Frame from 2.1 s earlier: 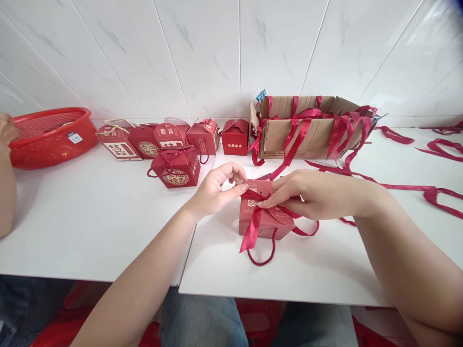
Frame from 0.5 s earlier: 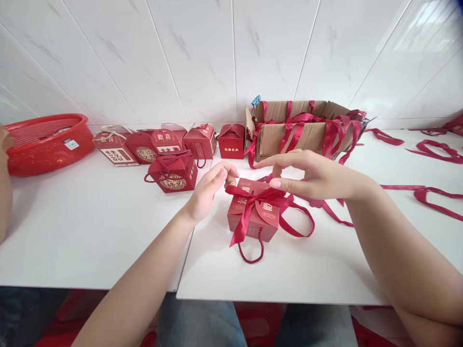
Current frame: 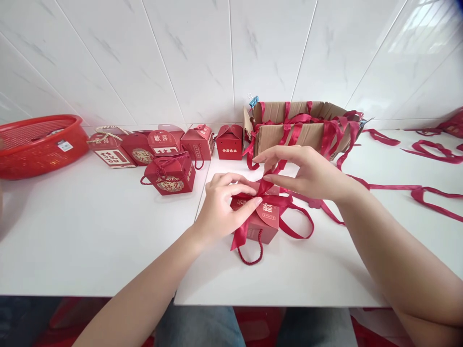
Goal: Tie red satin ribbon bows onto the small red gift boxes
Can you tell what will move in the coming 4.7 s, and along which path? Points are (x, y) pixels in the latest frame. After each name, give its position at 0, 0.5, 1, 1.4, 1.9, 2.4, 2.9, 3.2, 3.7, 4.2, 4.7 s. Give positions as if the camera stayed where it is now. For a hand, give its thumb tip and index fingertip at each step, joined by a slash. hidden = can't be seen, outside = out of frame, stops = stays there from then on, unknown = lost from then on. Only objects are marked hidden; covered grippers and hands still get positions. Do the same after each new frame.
red gift box with cream lettering and cord handles: (257, 214) (250, 211) (249, 209) (251, 210) (247, 210) (247, 210) (247, 210) (249, 210) (248, 208) (246, 209) (250, 207)
red satin ribbon bow: (259, 198) (256, 193) (253, 193) (254, 193) (248, 193) (248, 193) (248, 193) (247, 193) (244, 195) (246, 193) (252, 189)
left hand: (260, 199)/(259, 197) (252, 194)/(250, 196) (250, 191)/(247, 194) (252, 192)/(249, 195) (234, 176)/(239, 174) (224, 174)/(233, 187) (228, 173)/(230, 195) (239, 179)/(237, 194) (237, 182)/(231, 196) (232, 174)/(231, 179) (216, 168)/(220, 172)
right hand: (270, 180)/(254, 167) (280, 197)/(290, 198) (276, 216)/(297, 218) (281, 225)/(305, 227) (282, 209)/(309, 208) (259, 180)/(254, 175) (251, 176)/(258, 183) (245, 187)/(266, 183) (244, 190)/(264, 187) (251, 178)/(262, 163) (255, 220)/(281, 164)

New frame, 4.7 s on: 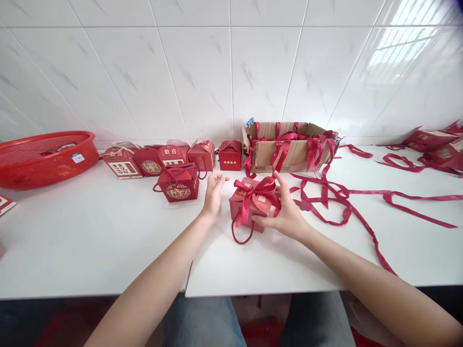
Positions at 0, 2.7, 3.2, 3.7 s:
red gift box with cream lettering and cord handles: (251, 205) (358, 194) stops

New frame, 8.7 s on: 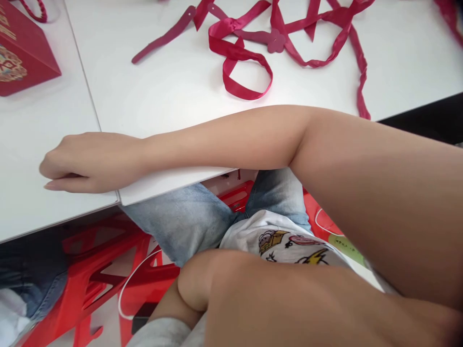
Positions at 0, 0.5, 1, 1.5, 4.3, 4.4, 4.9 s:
right hand: (42, 177)/(69, 180) (40, 181)/(73, 176) (33, 187)/(71, 180) (31, 188)/(65, 180) unknown

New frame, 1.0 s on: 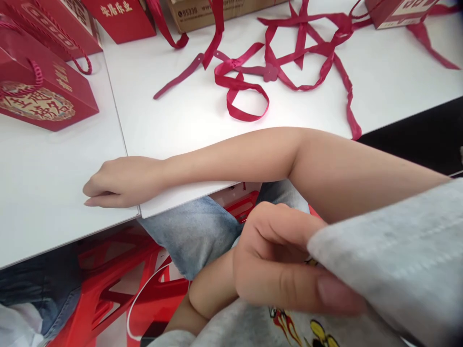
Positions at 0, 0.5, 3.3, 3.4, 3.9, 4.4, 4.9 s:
red gift box with gold round emblem and cord handles: (43, 85) (43, 85) (43, 85) (43, 85) (43, 85) (43, 85) outside
left hand: (308, 232)/(313, 246) (351, 240)/(383, 223) unknown

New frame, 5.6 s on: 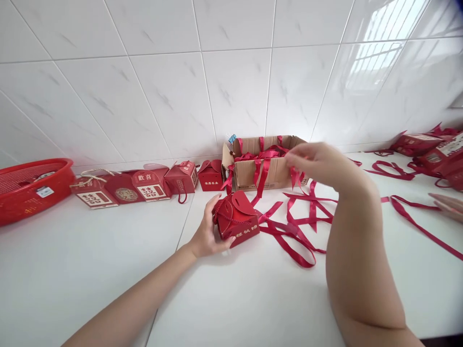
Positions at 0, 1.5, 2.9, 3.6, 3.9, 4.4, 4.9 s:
long red satin ribbon: hidden hidden (257, 172) (236, 187) (253, 202) (251, 198) (250, 199)
left hand: (233, 238)/(221, 198) (233, 242)/(220, 200) (233, 178)/(227, 194) (233, 190)/(237, 189) (230, 208)/(232, 201) (235, 216)/(238, 207) (235, 214)/(236, 208)

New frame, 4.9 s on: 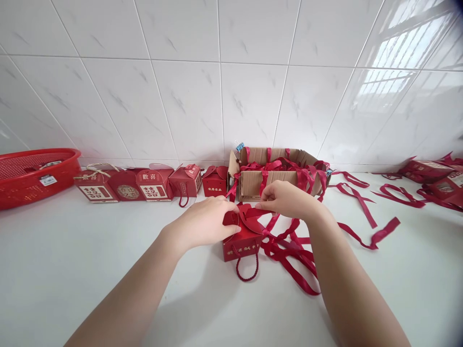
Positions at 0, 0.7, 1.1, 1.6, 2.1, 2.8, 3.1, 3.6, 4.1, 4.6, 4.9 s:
long red satin ribbon: (256, 212) (250, 213) (249, 213) (246, 211) (241, 183) (243, 190) (238, 210) (235, 211) (236, 212) (231, 215) (230, 218)
left hand: (240, 227)/(241, 219) (233, 226)/(234, 226) (238, 230)/(237, 223) (242, 219)/(237, 222) (240, 179)/(236, 186) (226, 220)/(228, 205) stops
right hand: (258, 206)/(273, 209) (252, 213)/(264, 218) (251, 213)/(260, 218) (249, 213)/(257, 217) (245, 181)/(247, 197) (248, 188)/(255, 200) (241, 207)/(253, 215) (239, 209)/(251, 217) (241, 211)/(249, 219) (234, 213)/(245, 222) (230, 216)/(242, 224)

